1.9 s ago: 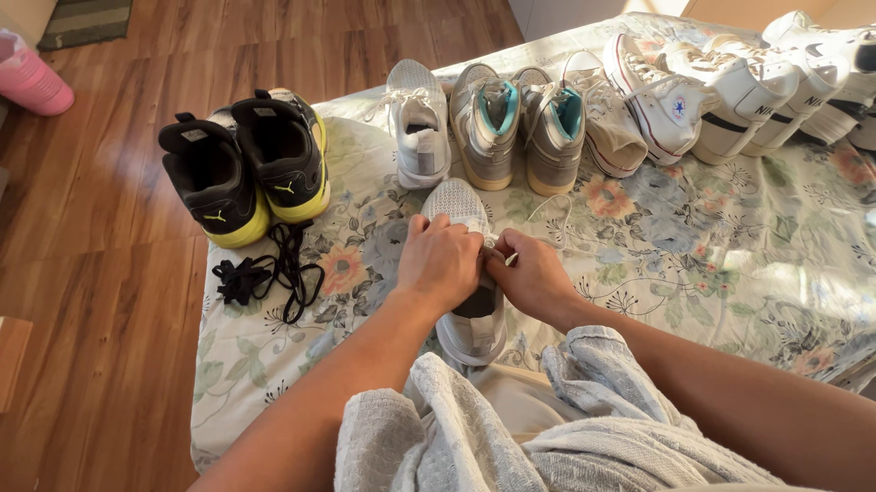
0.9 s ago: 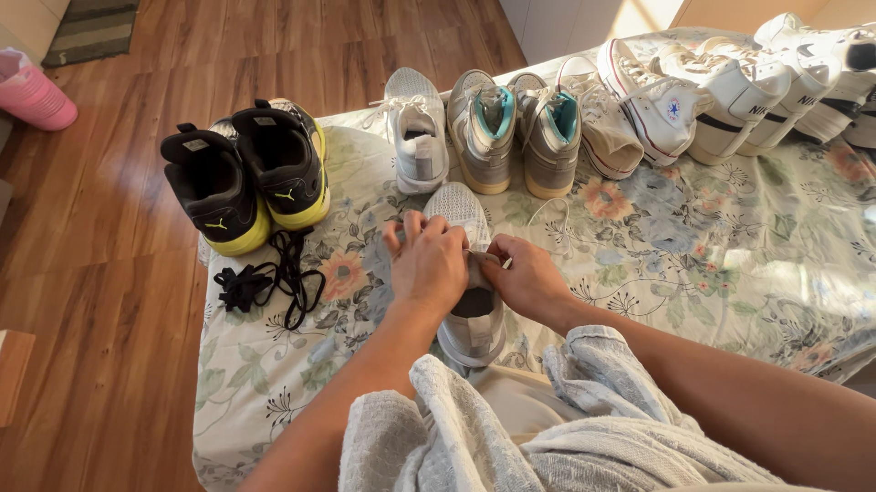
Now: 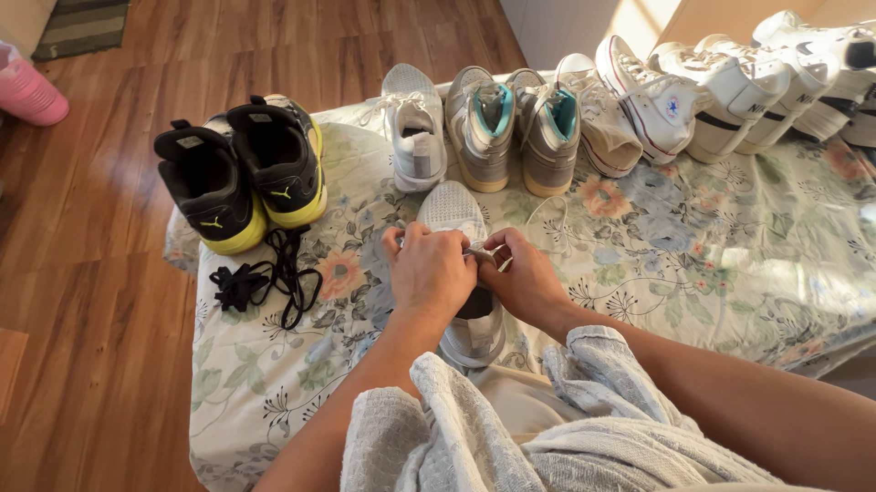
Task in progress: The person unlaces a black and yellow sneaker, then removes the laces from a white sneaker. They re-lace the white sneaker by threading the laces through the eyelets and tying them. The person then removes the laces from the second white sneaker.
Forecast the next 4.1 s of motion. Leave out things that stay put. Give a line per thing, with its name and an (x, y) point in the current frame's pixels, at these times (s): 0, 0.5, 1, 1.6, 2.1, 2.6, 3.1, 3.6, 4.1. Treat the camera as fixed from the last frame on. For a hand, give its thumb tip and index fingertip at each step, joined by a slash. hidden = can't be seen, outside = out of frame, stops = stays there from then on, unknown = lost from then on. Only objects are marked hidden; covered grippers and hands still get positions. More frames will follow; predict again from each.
white shoelace: (479, 251) (480, 244) (446, 244) (435, 248) (454, 238) (451, 234) (459, 236) (479, 226) (441, 244)
left hand: (472, 256)/(466, 248) (467, 249)/(469, 230) (408, 243)/(373, 211) (435, 254)/(427, 247) (444, 254)/(434, 243) (432, 248)/(428, 245) stops
right hand: (481, 264)/(490, 249) (484, 261)/(486, 255) (479, 256)/(487, 223) (452, 243)/(457, 240) (475, 222)/(493, 192) (485, 219)/(489, 217) (468, 242)/(470, 224) (522, 193)/(522, 200) (448, 250)/(449, 246)

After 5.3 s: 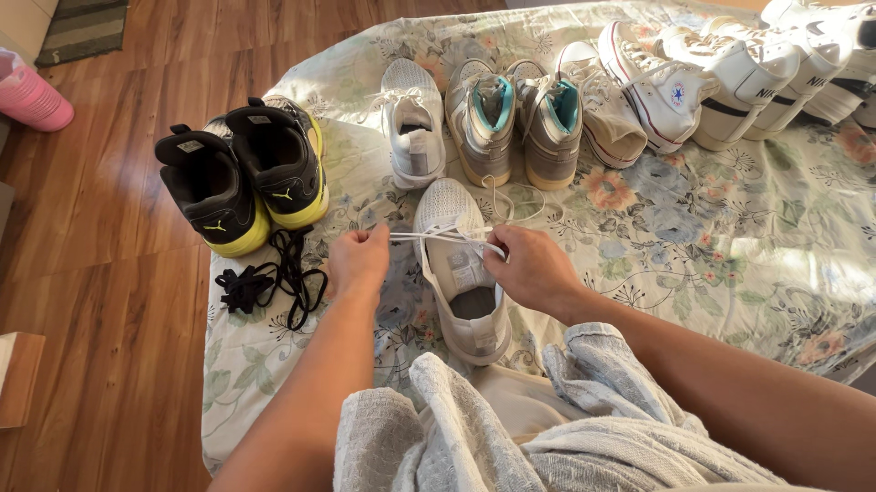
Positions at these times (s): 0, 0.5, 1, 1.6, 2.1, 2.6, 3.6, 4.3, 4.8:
white knit sneaker: (461, 269) (469, 280) (459, 270) (467, 279) (462, 269) (470, 277) (471, 284) stops
white shoelace: (449, 236) (479, 231) (434, 235) (471, 237) (448, 234) (475, 236) stops
left hand: (393, 228)/(384, 240) (464, 248)/(460, 242) (333, 227)/(326, 230) (453, 244)/(450, 244) (413, 237)/(393, 217) (463, 252)/(462, 242) (471, 256)/(468, 246) (471, 257)/(466, 252) (478, 255)/(470, 250)
right hand: (488, 254)/(495, 253) (486, 257)/(492, 253) (485, 255)/(492, 255) (484, 255)/(491, 252) (485, 255)/(492, 255) (486, 254)/(491, 232) stops

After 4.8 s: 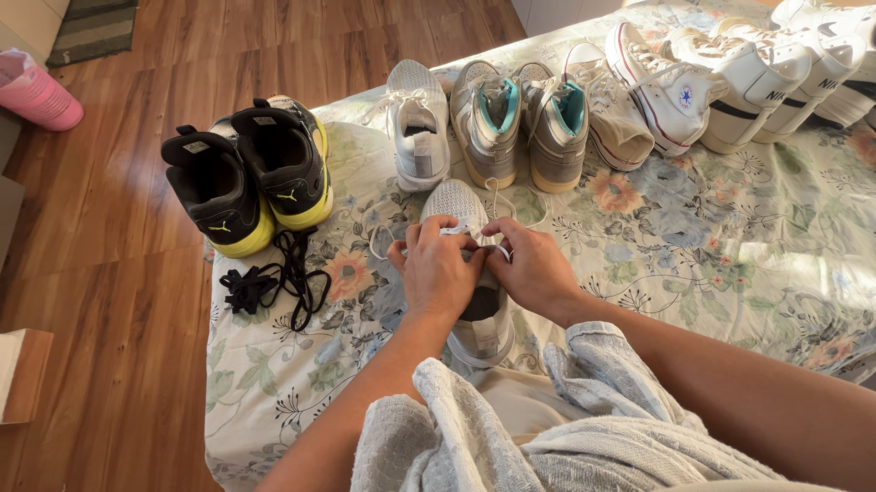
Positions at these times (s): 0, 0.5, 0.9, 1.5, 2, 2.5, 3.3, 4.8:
white shoelace: (485, 238) (484, 239) (481, 237) (456, 238) (443, 237) (471, 226) (483, 222) (459, 235)
left hand: (481, 256)/(474, 251) (477, 255)/(474, 253) (461, 245)/(452, 247) (464, 276)/(435, 244) (447, 255)/(434, 235) (433, 256)/(433, 241) (430, 254)/(429, 238) (437, 258)/(431, 245)
right hand: (493, 254)/(488, 232) (494, 255)/(491, 236) (498, 255)/(491, 233) (458, 247)/(455, 230) (451, 241)/(453, 236) (504, 206)/(516, 203) (531, 200)/(542, 198) (462, 236)/(469, 232)

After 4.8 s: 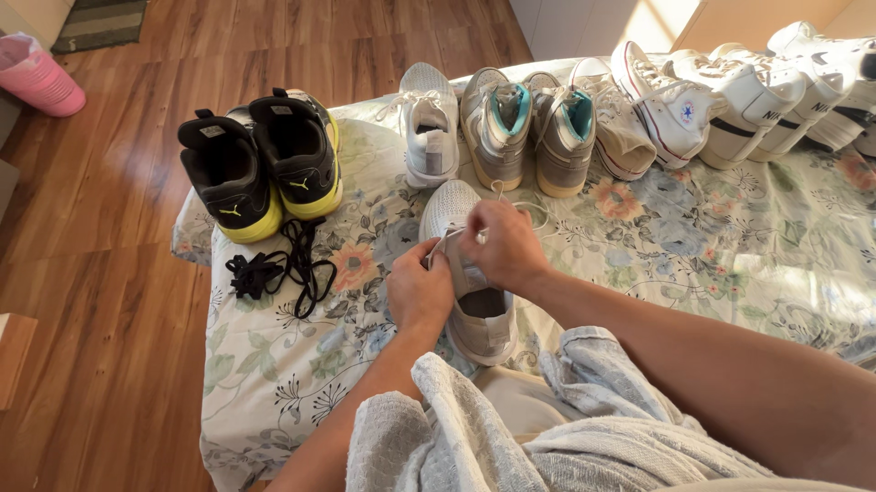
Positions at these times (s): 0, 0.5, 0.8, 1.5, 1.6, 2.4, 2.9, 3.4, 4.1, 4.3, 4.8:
white shoelace: (463, 231) (471, 223) (476, 220) (472, 220) (461, 222) (475, 216) (476, 219) (471, 217) (465, 220) (466, 222) (424, 231)
left hand: (440, 251)/(434, 239) (431, 253)/(426, 244) (451, 241)/(446, 206) (431, 217)/(428, 218) (400, 213)/(397, 216) (434, 220)/(424, 221) (446, 217)/(441, 189) (424, 214)/(420, 216) (455, 245)/(451, 240) (459, 237)/(454, 236) (380, 215)/(371, 222)
right hand: (466, 232)/(473, 229) (493, 235)/(495, 231) (503, 230)/(532, 209) (487, 263)/(504, 254) (488, 260)/(504, 258) (494, 260)/(497, 252) (495, 260)/(498, 251) (496, 259)/(500, 252) (493, 263)/(498, 256) (497, 257)/(501, 252) (499, 247)/(510, 244)

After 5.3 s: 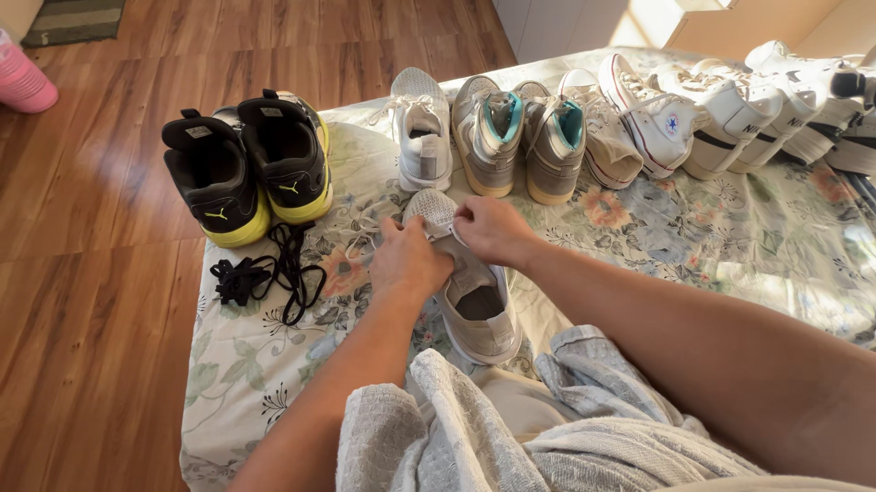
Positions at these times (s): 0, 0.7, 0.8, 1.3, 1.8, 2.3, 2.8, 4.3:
white shoelace: (441, 234) (489, 226) (497, 224) (541, 242) (591, 239) (578, 244) (566, 260) (602, 254)
left hand: (443, 259)/(419, 223) (438, 237)/(438, 231) (437, 237)/(437, 233) (440, 240)/(432, 236) (441, 248)/(431, 240) stops
right hand: (456, 225)/(460, 217) (508, 224)/(511, 230) (538, 223)/(538, 227) (633, 232)/(655, 219) (480, 225)/(472, 210) (480, 237)/(490, 249) (579, 266)/(584, 279) (483, 242)/(487, 264)

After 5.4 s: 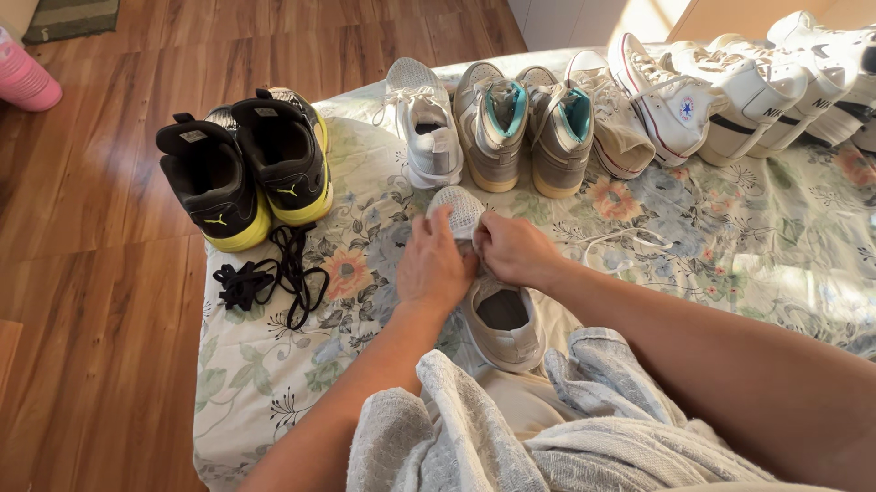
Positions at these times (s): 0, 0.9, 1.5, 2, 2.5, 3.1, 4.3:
white knit sneaker: (482, 282) (485, 284) (486, 274) (490, 273) (489, 272) (491, 270) (454, 269)
white shoelace: (606, 246) (592, 244) (504, 208) (482, 217) (608, 235) (631, 233) (612, 240)
left hand: (466, 251)/(449, 216) (477, 243)/(480, 217) (452, 242)/(451, 227) (470, 230)/(481, 215) (467, 221)/(474, 210) (458, 207)/(456, 189) (424, 275)/(414, 281)
right hand: (479, 236)/(485, 236) (491, 225)/(490, 234) (515, 201)/(515, 209) (488, 225)/(487, 211) (509, 204)/(508, 209) (537, 195)/(542, 188) (495, 292)/(499, 274)

